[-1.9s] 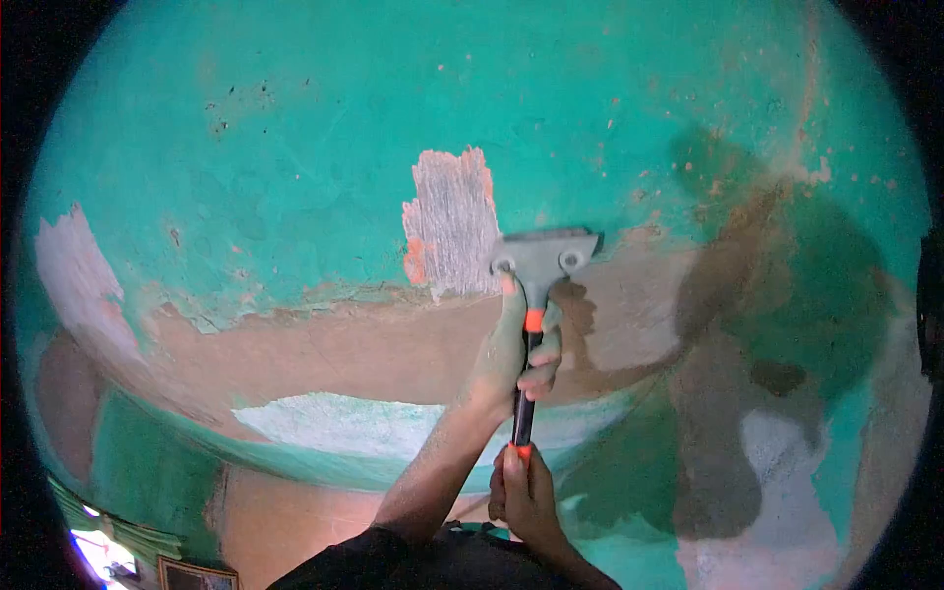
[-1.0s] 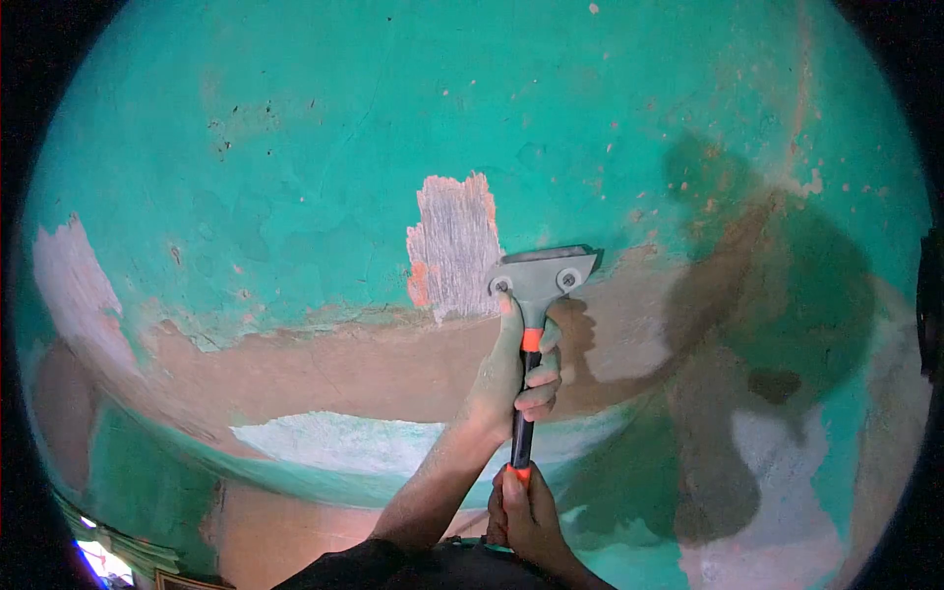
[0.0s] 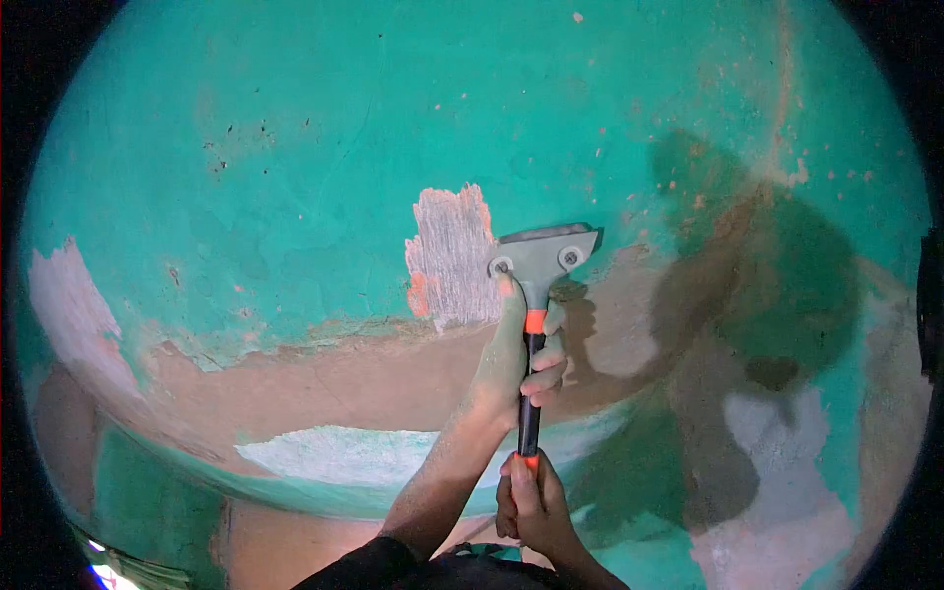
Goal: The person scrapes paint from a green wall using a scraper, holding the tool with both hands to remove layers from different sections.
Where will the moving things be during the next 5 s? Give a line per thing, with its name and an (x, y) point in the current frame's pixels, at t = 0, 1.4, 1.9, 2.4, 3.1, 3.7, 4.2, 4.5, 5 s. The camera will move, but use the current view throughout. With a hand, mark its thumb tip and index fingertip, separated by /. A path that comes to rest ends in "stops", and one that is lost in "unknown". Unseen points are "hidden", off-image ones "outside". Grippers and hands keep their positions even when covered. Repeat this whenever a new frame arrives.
gray paint scraper with black and orange handle: (535, 322) (533, 307) (533, 296) (535, 306) (535, 296) (525, 294) (522, 298) (522, 282) (523, 382)
left hand: (497, 285)/(547, 333) (491, 265)/(547, 317) (488, 257)/(545, 312) (499, 264)/(549, 315) (493, 255)/(550, 307) (484, 246)/(540, 302) (484, 254)/(537, 307) (483, 233)/(538, 287) (495, 348)/(531, 392)
right hand: (516, 463)/(505, 475) (517, 462)/(505, 475) (524, 453)/(509, 467) (520, 469)/(504, 481) (518, 465)/(507, 473) (499, 460)/(492, 464) (498, 462)/(489, 466) (500, 459)/(488, 463) (513, 484)/(488, 486)

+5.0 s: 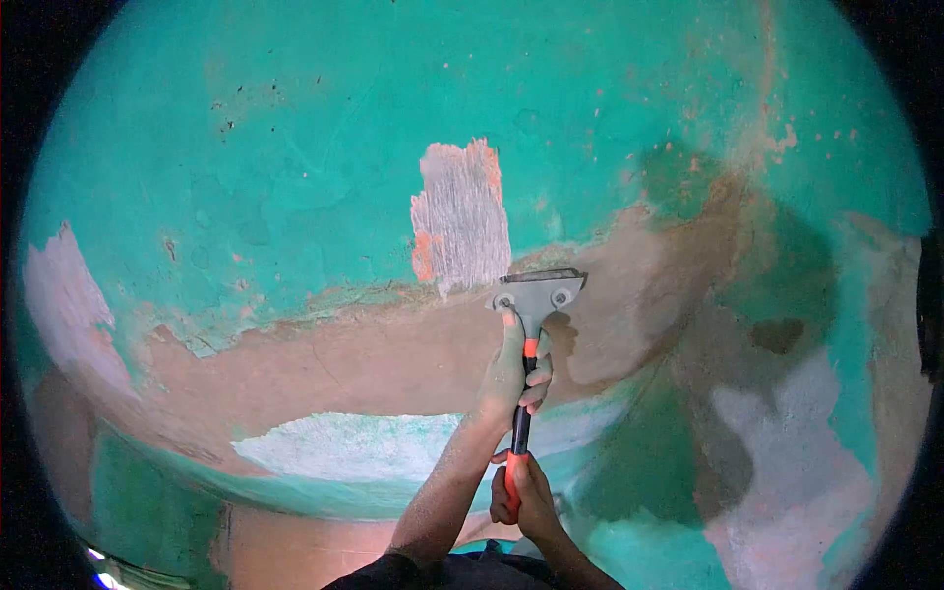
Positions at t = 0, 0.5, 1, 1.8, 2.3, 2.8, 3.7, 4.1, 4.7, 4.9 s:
gray paint scraper with black and orange handle: (531, 348) (535, 348) (536, 348) (541, 336) (542, 327) (550, 326) (544, 326) (546, 322) (548, 307) (544, 317)
left hand: (501, 311)/(540, 356) (506, 311)/(546, 358) (504, 307)/(546, 353) (509, 295)/(552, 342) (509, 292)/(554, 338) (517, 289)/(561, 336) (512, 285)/(557, 329) (515, 287)/(558, 331) (513, 268)/(560, 316) (511, 280)/(556, 325)
right hand: (524, 459)/(497, 464) (513, 462)/(502, 466) (511, 460)/(504, 462) (521, 456)/(512, 462) (526, 449)/(514, 458) (531, 450)/(519, 457) (532, 448)/(517, 456) stops

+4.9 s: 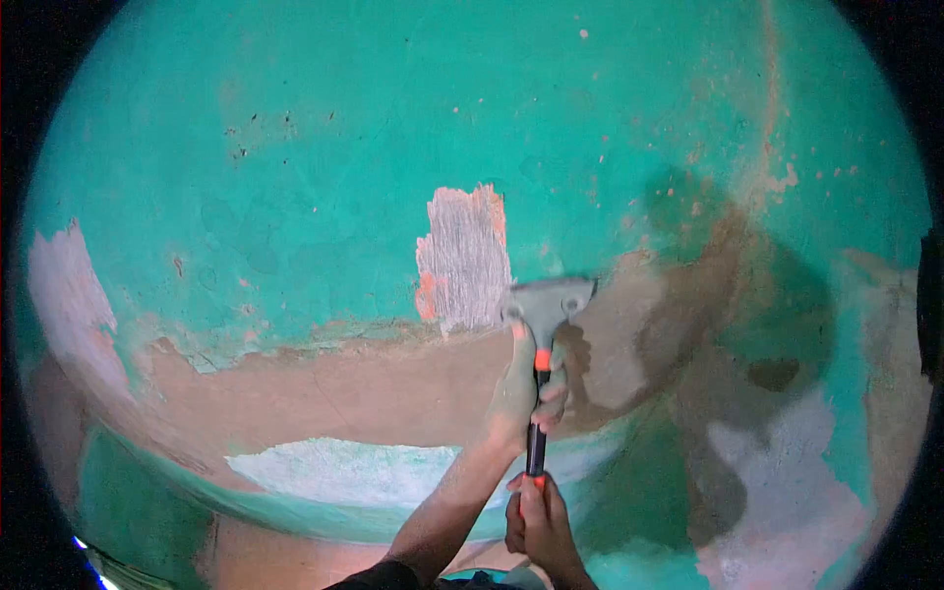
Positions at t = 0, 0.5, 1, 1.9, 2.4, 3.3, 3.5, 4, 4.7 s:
gray paint scraper with black and orange handle: (543, 360) (545, 361) (549, 355) (547, 346) (551, 346) (546, 322) stops
left hand: (512, 323)/(555, 367) (515, 326)/(556, 368) (518, 319)/(561, 363) (513, 311)/(558, 354) (515, 305)/(565, 350) (511, 287)/(559, 336) stops
right hand: (525, 478)/(512, 486) (532, 483)/(515, 492) (534, 483)/(518, 491) (537, 479)/(524, 484) (543, 484)/(534, 488) (532, 468)/(518, 474) (529, 473)/(516, 477) stops

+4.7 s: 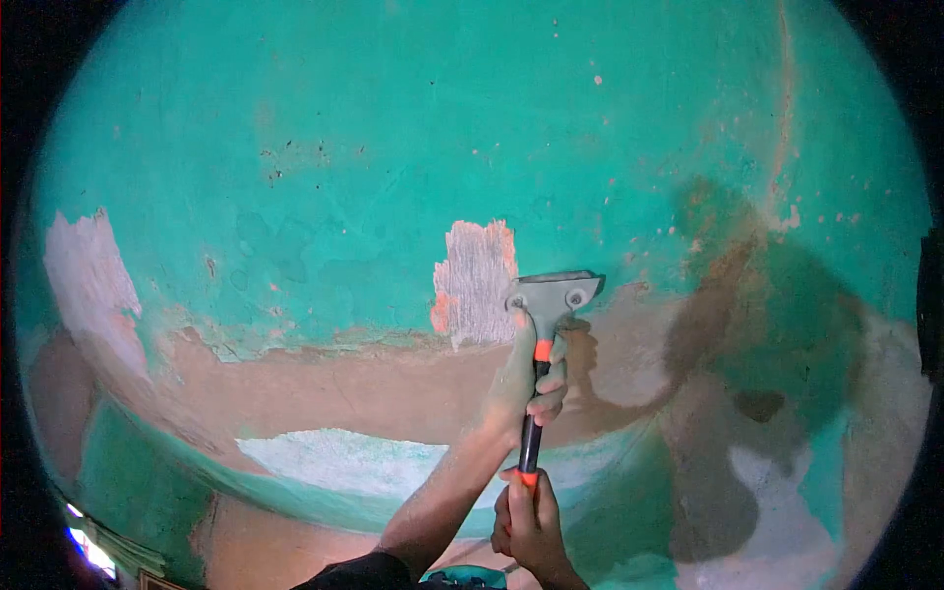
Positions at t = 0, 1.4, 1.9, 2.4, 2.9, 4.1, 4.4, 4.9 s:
gray paint scraper with black and orange handle: (543, 351) (543, 330) (545, 324) (546, 317) (549, 308) (540, 315) (541, 301) (534, 354)
left hand: (514, 308)/(552, 354) (513, 292)/(554, 339) (514, 287)/(554, 335) (514, 282)/(557, 332) (518, 265)/(561, 316) (509, 273)/(552, 323) (510, 259)/(554, 309) (507, 316)/(546, 361)
right hand: (514, 481)/(503, 480) (517, 474)/(503, 472) (520, 466)/(506, 466) (518, 471)/(501, 467) (521, 460)/(506, 455) (523, 463)/(507, 457) (521, 460)/(505, 456) (516, 482)/(499, 478)

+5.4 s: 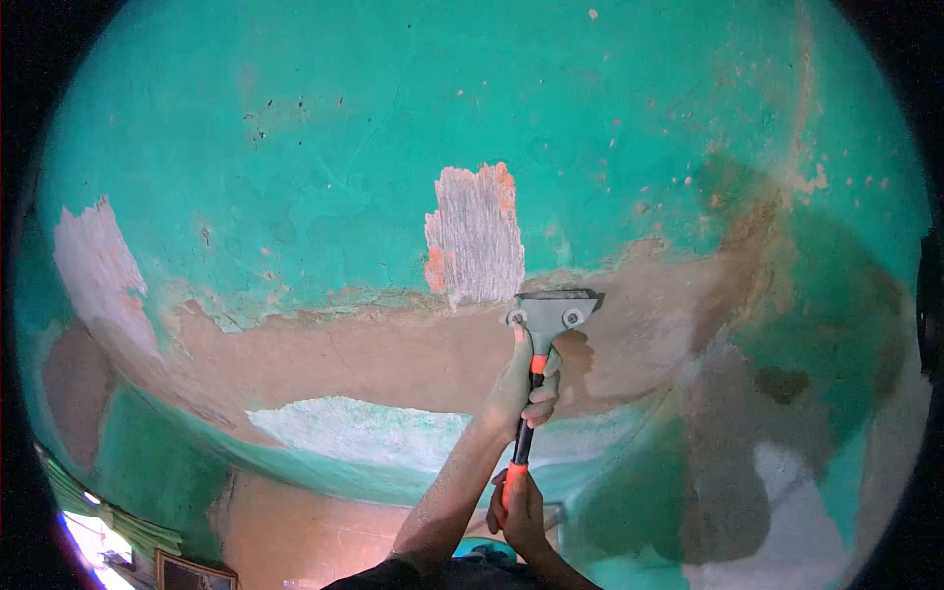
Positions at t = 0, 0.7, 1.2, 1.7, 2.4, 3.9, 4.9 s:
gray paint scraper with black and orange handle: (538, 364) (546, 366) (541, 362) (544, 360) (547, 352) (562, 344) (562, 318)
right hand: (516, 476)/(494, 482) (513, 473)/(501, 481) (506, 476)/(499, 480) (506, 473)/(497, 480) (509, 468)/(497, 477) (543, 466)/(537, 474) (550, 447)/(537, 458)

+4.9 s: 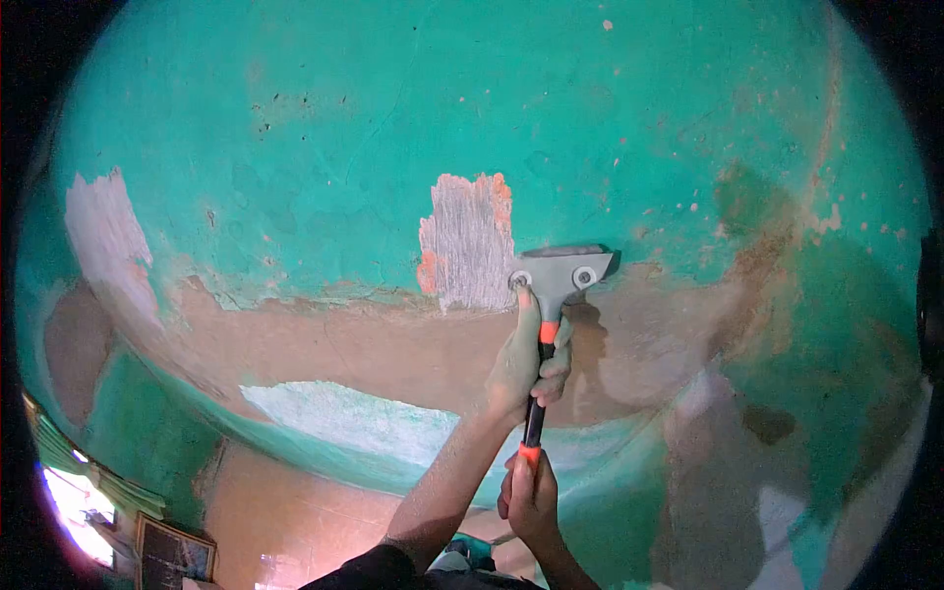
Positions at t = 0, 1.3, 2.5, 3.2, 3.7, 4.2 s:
left hand: (515, 292)/(556, 347) (510, 300)/(545, 355) (507, 296)/(544, 344) (509, 284)/(547, 329) (512, 288)/(548, 331) (513, 276)/(549, 323)
right hand: (523, 459)/(511, 467) (499, 470)/(483, 481) (489, 469)/(522, 438) (499, 473)/(527, 429) (494, 475)/(526, 431) (496, 466)/(528, 424)

